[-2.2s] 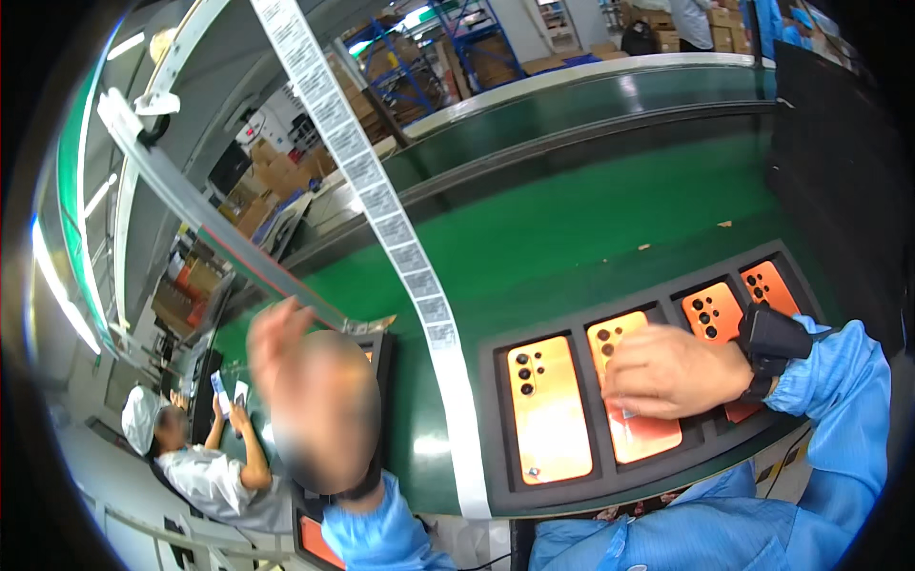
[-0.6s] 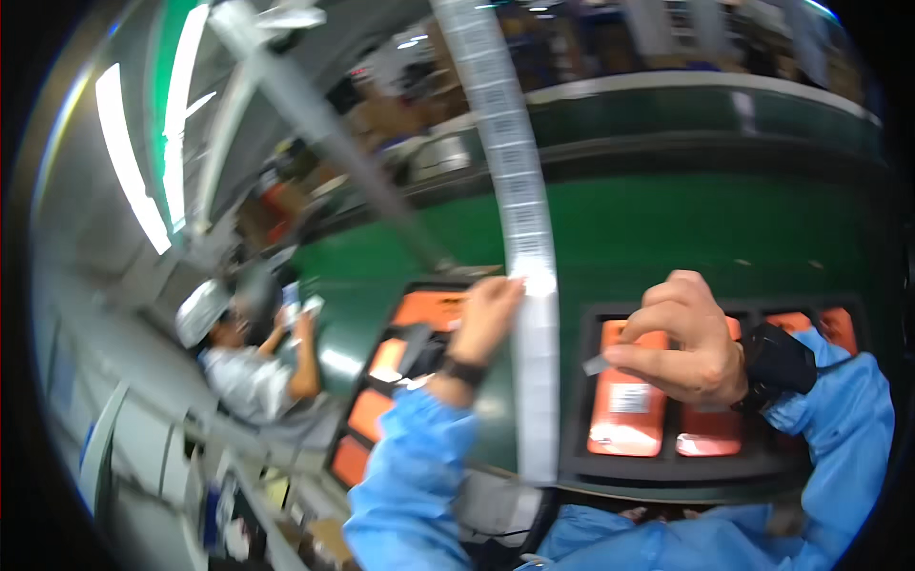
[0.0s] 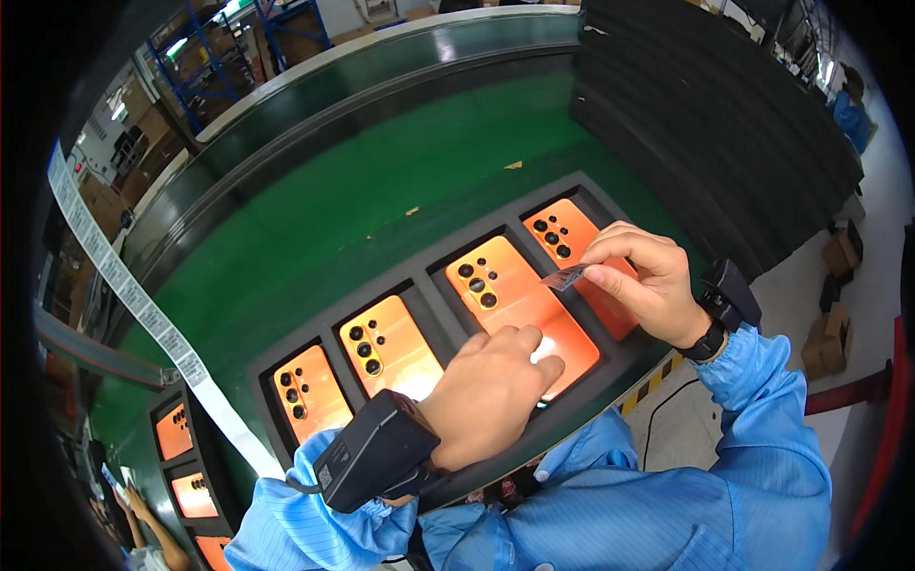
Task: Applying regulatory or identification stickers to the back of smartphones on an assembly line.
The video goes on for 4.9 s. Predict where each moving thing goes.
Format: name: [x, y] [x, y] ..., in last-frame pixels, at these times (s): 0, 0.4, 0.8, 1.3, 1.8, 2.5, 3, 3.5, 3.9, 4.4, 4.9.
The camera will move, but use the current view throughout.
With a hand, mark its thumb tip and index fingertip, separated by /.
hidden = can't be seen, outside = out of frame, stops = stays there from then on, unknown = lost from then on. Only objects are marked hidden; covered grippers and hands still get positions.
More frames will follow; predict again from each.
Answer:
printed regulatory sticker: [563, 278] [550, 282] [546, 261] [543, 338] [534, 332] [536, 333] [536, 333] [535, 337] [529, 326] [539, 330] [539, 330]
clear protective film: [522, 314] [522, 318] [516, 310] [498, 306] [496, 305] [498, 305] [499, 305] [501, 302] [499, 296] [503, 298] [503, 303]
left hand: [532, 397]/[547, 369] [546, 421]/[547, 405] [517, 354]/[527, 346] [433, 234]/[431, 243] [436, 238]/[430, 249] [435, 241]/[431, 251] [436, 241]/[432, 251] [438, 242]/[433, 251] [440, 240]/[436, 248] [440, 241]/[436, 248] [429, 237]/[433, 241]
right hand: [591, 273]/[586, 261] [573, 275]/[561, 269] [564, 253]/[554, 260] [545, 332]/[544, 324] [531, 330]/[542, 322] [529, 330]/[535, 323] [532, 331]/[544, 322] [536, 341]/[537, 324] [513, 344]/[464, 275] [531, 329]/[482, 252] [509, 266]/[496, 197]

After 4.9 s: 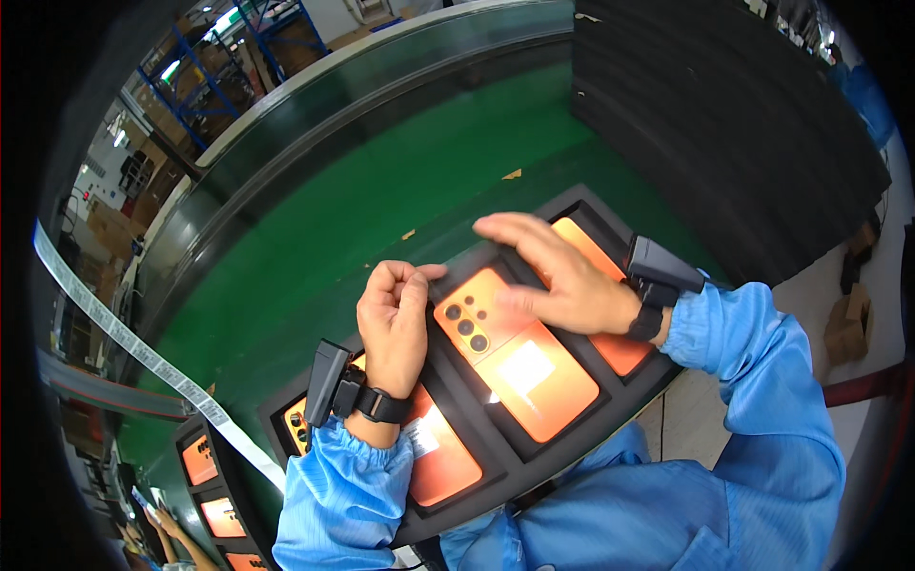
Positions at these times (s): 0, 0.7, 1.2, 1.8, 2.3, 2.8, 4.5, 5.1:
long white label strip: [147, 357] [147, 357] [147, 357] [124, 290] [101, 327] [99, 332] [167, 372] [167, 372]
printed regulatory sticker: hidden hidden [215, 414] [215, 414] [213, 448] [222, 465] [623, 272] [624, 270]
clear protective film: [500, 331] [519, 343] [530, 354] stops
clear protective film: [599, 271] [599, 271] [599, 271] [599, 271] [599, 271] [599, 271] [579, 290] [586, 287]
left hand: [416, 273]/[421, 277] [562, 421]/[570, 351] [342, 346]/[212, 283] [207, 405]/[229, 404] [209, 452]/[222, 448] [207, 441]/[221, 431] [605, 363]/[604, 353] [614, 370]/[604, 366]
right hand: [499, 301]/[481, 227] [523, 263]/[509, 256] [535, 258]/[528, 251] [237, 434]/[213, 414] [238, 461]/[215, 457] [253, 477]/[230, 482] [645, 265]/[639, 261] [644, 264]/[636, 259]

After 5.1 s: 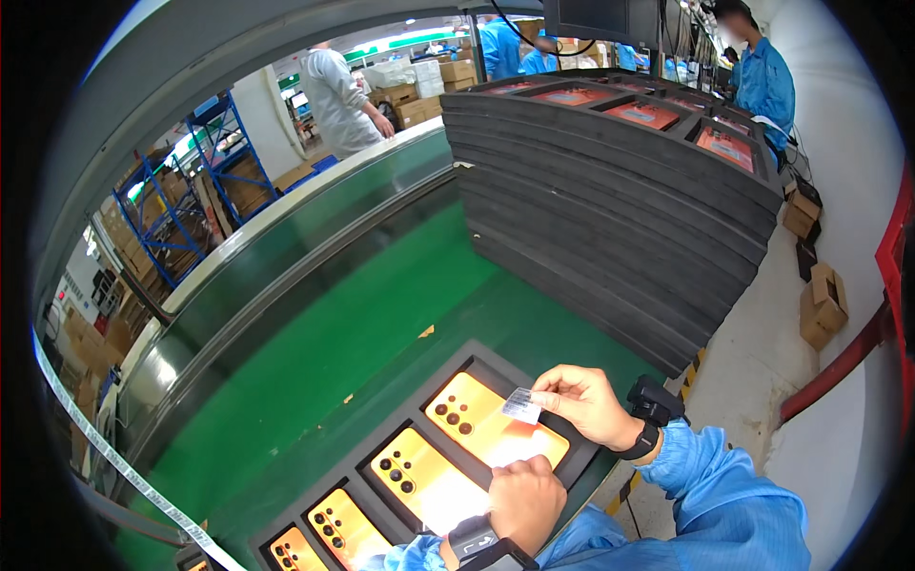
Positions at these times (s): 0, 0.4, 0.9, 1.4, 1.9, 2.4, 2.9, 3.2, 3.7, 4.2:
printed regulatory sticker: [523, 405] [526, 408] [530, 406] [534, 402] [510, 453] stops
clear protective film: [496, 425] [495, 431] [497, 434] [495, 429] [471, 411] [469, 403] stops
left hand: [538, 486]/[528, 485] [537, 482]/[531, 478] [545, 495]/[536, 492] [500, 448]/[492, 439] [402, 375]/[404, 378] stops
right hand: [538, 397]/[531, 394] [541, 399]/[534, 396] [542, 399]/[538, 395] [542, 394]/[537, 391] [507, 441]/[509, 436] [498, 442]/[507, 435] [498, 442]/[507, 435] [499, 441]/[508, 435] [500, 443]/[510, 433] [502, 449]/[505, 437]

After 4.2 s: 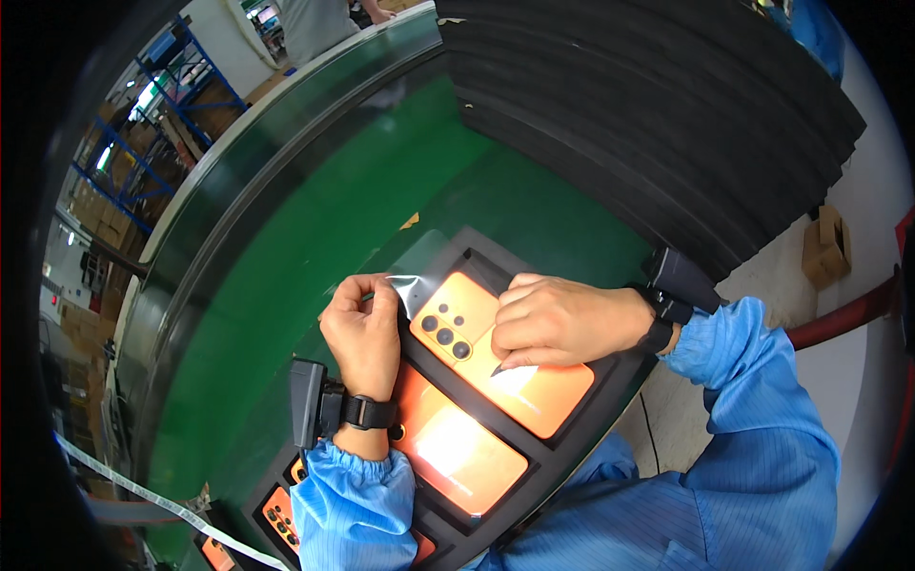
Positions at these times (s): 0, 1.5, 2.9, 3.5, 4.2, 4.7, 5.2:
clear protective film: [466, 311] [496, 333] [488, 349] stops
left hand: [383, 283]/[386, 286] [400, 301]/[379, 255] unknown
right hand: [509, 373]/[513, 356] [506, 358]/[471, 334] [389, 548]/[365, 548] [387, 540]/[364, 547] stops

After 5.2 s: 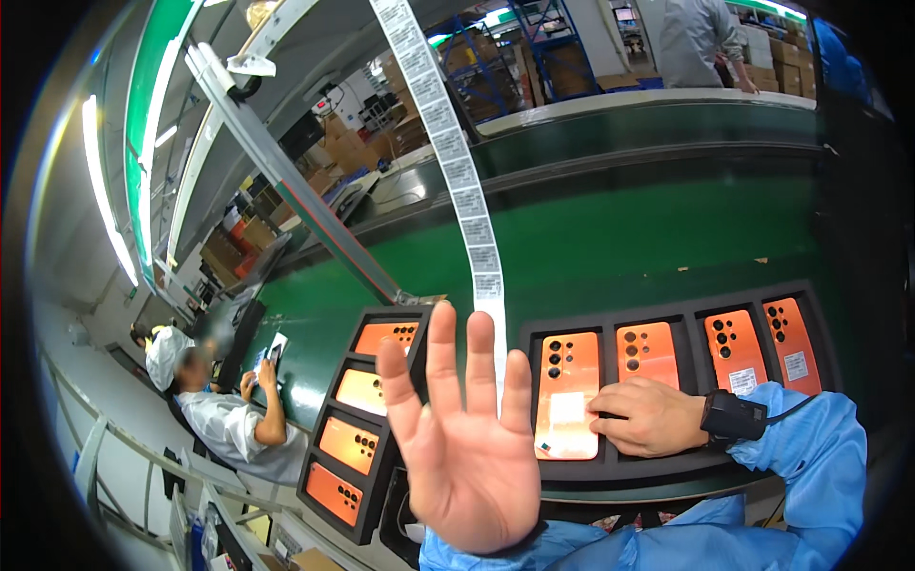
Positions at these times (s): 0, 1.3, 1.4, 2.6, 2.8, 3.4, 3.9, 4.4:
long white label strip: [465, 193] [465, 193] [465, 193] [397, 308] [353, 332] [380, 322] [471, 311] [471, 222]
black foam tray of orange phones: [357, 418] [357, 418] [357, 418] [357, 418] [357, 418] [357, 414] [455, 439] [562, 419]
left hand: [406, 431]/[376, 342] [561, 377]/[496, 312] [562, 376]/[500, 313] [418, 504]/[360, 496] [348, 530]/[304, 528] [321, 524]/[316, 514] [390, 569]/[452, 517] [385, 432]/[406, 413]
right hand: [611, 436]/[599, 425] [609, 440]/[601, 427] [609, 439]/[600, 427] [617, 428]/[604, 418] [619, 424]/[604, 417] [588, 475]/[573, 467] [517, 539]/[501, 513] [735, 448]/[695, 406]

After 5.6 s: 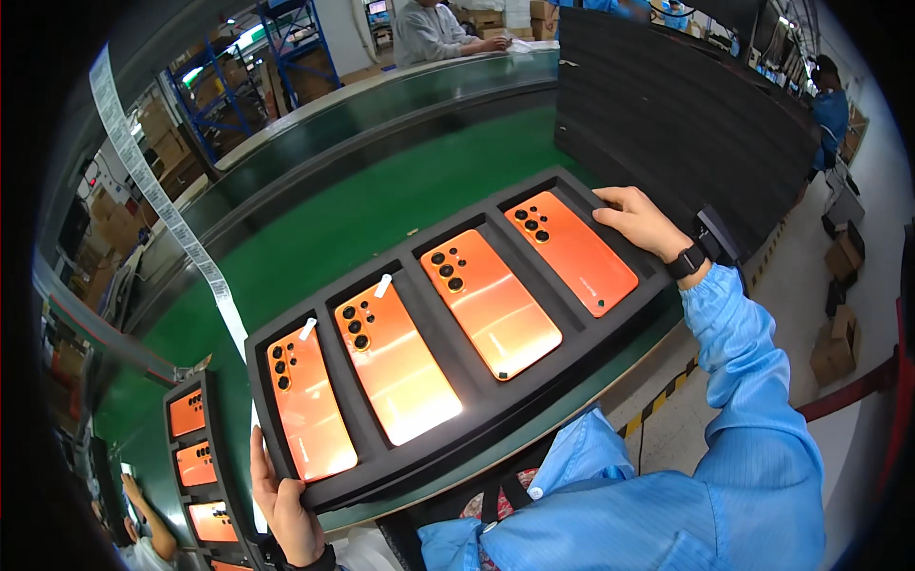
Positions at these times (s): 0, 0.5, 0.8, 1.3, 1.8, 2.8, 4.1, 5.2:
long white label strip: [174, 221] [174, 221] [174, 221] [174, 221] [174, 221] [164, 403] [171, 396] [94, 215]
black foam tray of orange phones: [446, 335] [455, 335] [465, 338] [468, 330] [442, 330] stops
left hand: [299, 485]/[264, 426] [314, 493]/[272, 438] [318, 492]/[279, 448] [311, 492]/[286, 442] [247, 379]/[226, 363] [317, 556]/[314, 542] [270, 509]/[291, 508] [241, 497]/[248, 486]
right hand: [597, 216]/[585, 205] [623, 254]/[604, 206] [650, 275]/[626, 220] [656, 256]/[631, 213] [351, 302]/[319, 288] [165, 387]/[162, 366] [228, 448]/[211, 439] [250, 519]/[253, 509]

